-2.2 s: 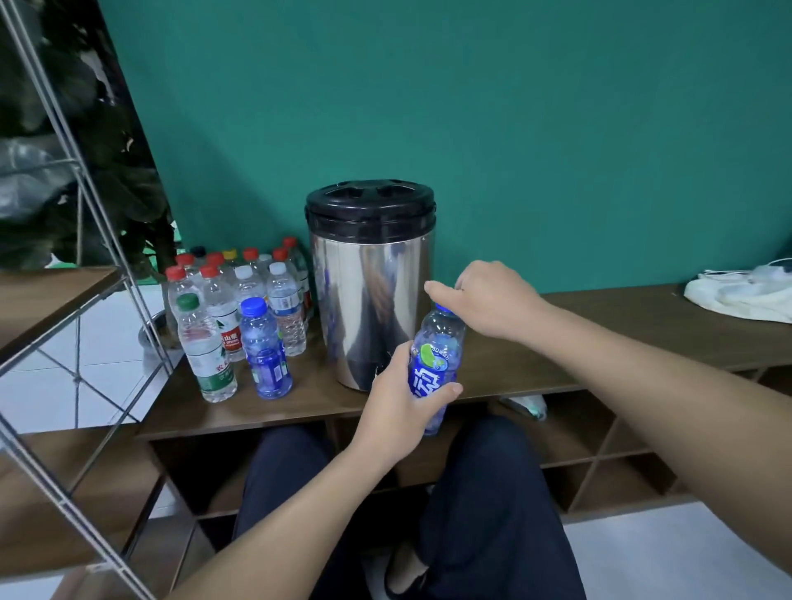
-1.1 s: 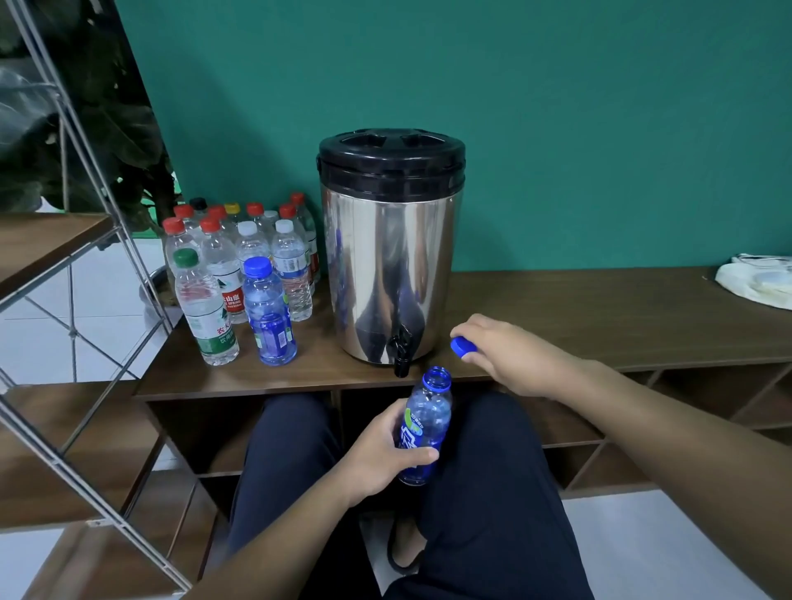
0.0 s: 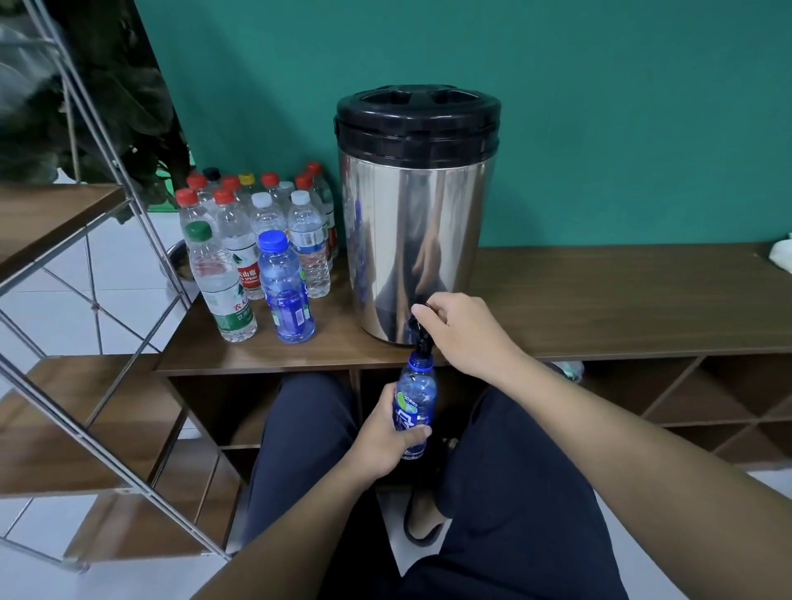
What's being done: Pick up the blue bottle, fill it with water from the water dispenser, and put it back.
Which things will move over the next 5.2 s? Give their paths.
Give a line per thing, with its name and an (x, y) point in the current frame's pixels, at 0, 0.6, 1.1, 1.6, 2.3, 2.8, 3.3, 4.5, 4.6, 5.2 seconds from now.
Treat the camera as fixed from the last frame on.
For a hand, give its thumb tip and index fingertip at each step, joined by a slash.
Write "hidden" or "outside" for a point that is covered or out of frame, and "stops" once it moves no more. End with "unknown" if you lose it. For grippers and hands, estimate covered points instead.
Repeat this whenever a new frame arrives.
black dispenser tap lever: (422, 319) (442, 328) stops
right hand: (419, 305)/(436, 336) (449, 323)/(437, 331) (426, 389)/(425, 373) (421, 418)/(423, 387) (420, 413)/(421, 391) stops

